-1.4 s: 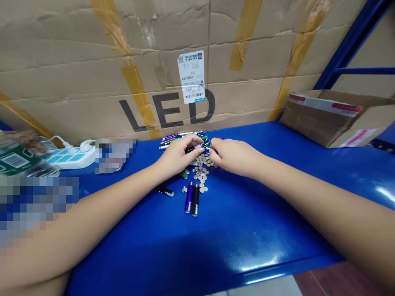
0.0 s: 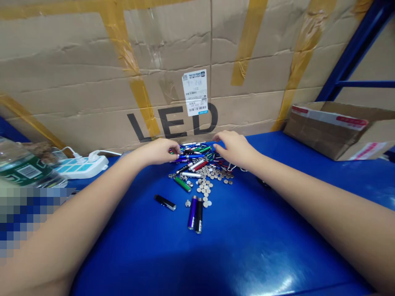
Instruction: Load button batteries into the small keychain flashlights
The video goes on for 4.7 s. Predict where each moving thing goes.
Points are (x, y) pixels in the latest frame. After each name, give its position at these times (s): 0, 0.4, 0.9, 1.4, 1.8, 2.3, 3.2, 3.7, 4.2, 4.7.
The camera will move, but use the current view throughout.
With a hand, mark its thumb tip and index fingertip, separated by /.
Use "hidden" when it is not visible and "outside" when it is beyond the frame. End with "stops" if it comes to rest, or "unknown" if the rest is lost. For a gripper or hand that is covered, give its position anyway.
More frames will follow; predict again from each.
silver keychain flashlight: hidden hidden (171, 156) (208, 164) (215, 179) (204, 171) (199, 164) stops
left hand: (177, 156)/(180, 156) (178, 160)/(180, 161) (170, 156)/(169, 157) (211, 174)/(211, 170) (215, 186)/(215, 185) (206, 171)/(211, 168) (204, 166)/(207, 165) (205, 165)/(207, 165) (205, 164)/(208, 162) (205, 164)/(208, 161)
right hand: (215, 144)/(213, 141) (223, 146)/(221, 147) (222, 152)/(221, 154) (230, 180)/(227, 181) (229, 181)/(230, 183) (219, 186)/(217, 189) (213, 161)/(212, 157) (213, 160)/(210, 154) (217, 164)/(214, 156) (220, 161)/(217, 156)

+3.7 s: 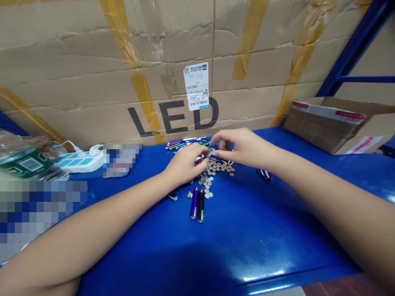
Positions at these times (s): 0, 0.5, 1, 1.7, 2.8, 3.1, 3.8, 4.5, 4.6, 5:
right hand: (215, 153)/(211, 147) (218, 157)/(215, 150) (222, 154)/(218, 150) (214, 176)/(210, 180) (215, 157)/(217, 156) (215, 154)/(217, 154) (224, 153)/(218, 153) (231, 172)/(228, 173) (225, 165)/(223, 163) (217, 159)/(211, 150)

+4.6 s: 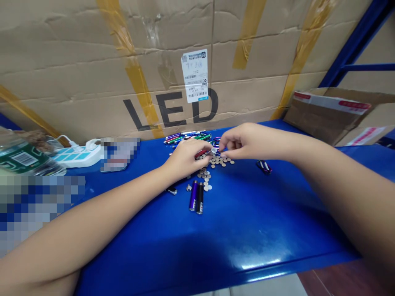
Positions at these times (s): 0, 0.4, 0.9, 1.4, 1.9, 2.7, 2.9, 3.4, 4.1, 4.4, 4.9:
silver keychain flashlight: (203, 153) (199, 152) (199, 152) (199, 151) (199, 152) (198, 151) (198, 151) (199, 150) (194, 134) (187, 128) (196, 136)
silver flashlight end cap: hidden hidden hidden hidden hidden hidden hidden hidden hidden (195, 153) (207, 142)
left hand: (210, 156)/(214, 153) (210, 155)/(210, 154) (207, 153)/(210, 152) (207, 153)/(209, 151) (207, 154)/(209, 152) (207, 155)/(209, 152) (207, 154)/(209, 152) (204, 152)/(207, 150) (197, 140)/(198, 134) (192, 133)/(192, 128) (197, 141)/(200, 135)
right hand: (224, 157)/(222, 156) (216, 151)/(210, 143) (218, 153)/(211, 150) (228, 165)/(224, 166) (226, 164)/(227, 167) (215, 147)/(212, 141) (218, 150)/(213, 146) (239, 153)/(232, 154) (212, 152)/(207, 151) (201, 156)/(198, 159) (209, 142)/(209, 144)

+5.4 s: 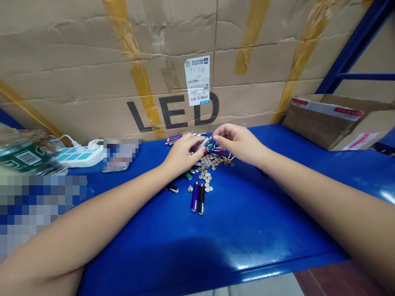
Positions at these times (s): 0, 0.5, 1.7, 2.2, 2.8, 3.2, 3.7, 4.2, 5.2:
silver flashlight end cap: (214, 137) (214, 143) (213, 149) (209, 145) stops
left hand: (202, 148)/(207, 141) (206, 147)/(210, 145) (206, 152)/(209, 148) (203, 147)/(208, 143) (204, 150)/(206, 146) (206, 149)/(207, 147) (203, 145)/(201, 155) (208, 151)/(207, 149) (208, 150)/(209, 153)
right hand: (213, 137)/(214, 138) (213, 143)/(217, 152) (210, 142)/(221, 159) (212, 143)/(216, 144) (210, 142)/(218, 153) (210, 142)/(217, 151) (208, 143)/(215, 151) (211, 142)/(217, 156) (208, 137)/(216, 158)

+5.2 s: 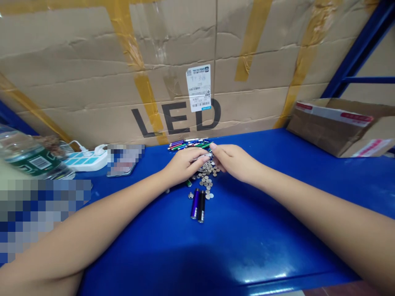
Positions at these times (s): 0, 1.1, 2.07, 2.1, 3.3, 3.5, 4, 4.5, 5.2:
silver keychain flashlight: (206, 155) (205, 154) (204, 156) (204, 156) (196, 145) (199, 148) (200, 150) stops
small metal carabiner clip: hidden hidden hidden hidden hidden hidden hidden (233, 156) (210, 150)
silver flashlight end cap: (210, 154) (209, 153) (209, 155) (209, 155) (201, 146) (205, 149) hidden hidden (206, 152)
left hand: (209, 157)/(210, 159) (206, 157)/(207, 157) (205, 156)/(207, 158) (205, 156)/(207, 158) (202, 149)/(200, 145) (203, 152)/(203, 148) (207, 155)/(205, 151) (208, 157)/(206, 153) (210, 155)/(205, 157)
right hand: (209, 143)/(217, 164) (208, 149)/(215, 162) (209, 153)/(219, 161) (209, 153)/(219, 162) (257, 161)/(252, 163) (258, 172)/(273, 173) (227, 147)/(232, 150) (236, 157)/(229, 159) (211, 153)/(210, 148)

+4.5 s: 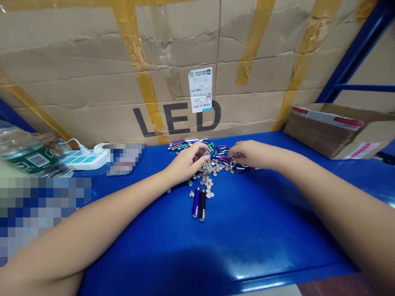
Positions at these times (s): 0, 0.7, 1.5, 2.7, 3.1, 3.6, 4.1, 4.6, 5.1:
silver keychain flashlight: (201, 152) (202, 153) (200, 150) (203, 149) (204, 149) (201, 145) (191, 141) stops
blue keychain flashlight: hidden hidden hidden hidden hidden hidden (185, 154) (185, 153) (185, 144)
small metal carabiner clip: (233, 157) (211, 150) (209, 150) (213, 147) (212, 146) (216, 145) (205, 142) stops
silver flashlight end cap: hidden (208, 152) (206, 150) (208, 149) (208, 149) (209, 145) (198, 141) stops
left hand: (209, 157)/(207, 153) (211, 155)/(207, 156) (208, 151)/(200, 160) (209, 152)/(204, 158) (210, 152)/(205, 159) (199, 147)/(203, 145) (184, 140)/(190, 135) (182, 154)/(184, 152) (180, 147)/(183, 145)
right hand: (236, 157)/(229, 160) (212, 153)/(212, 148) (211, 154)/(214, 151) (215, 148)/(218, 151) (215, 150)/(219, 151) (219, 150)/(223, 153) (226, 143)/(229, 149) (226, 150)/(230, 156) (227, 170)/(225, 170)

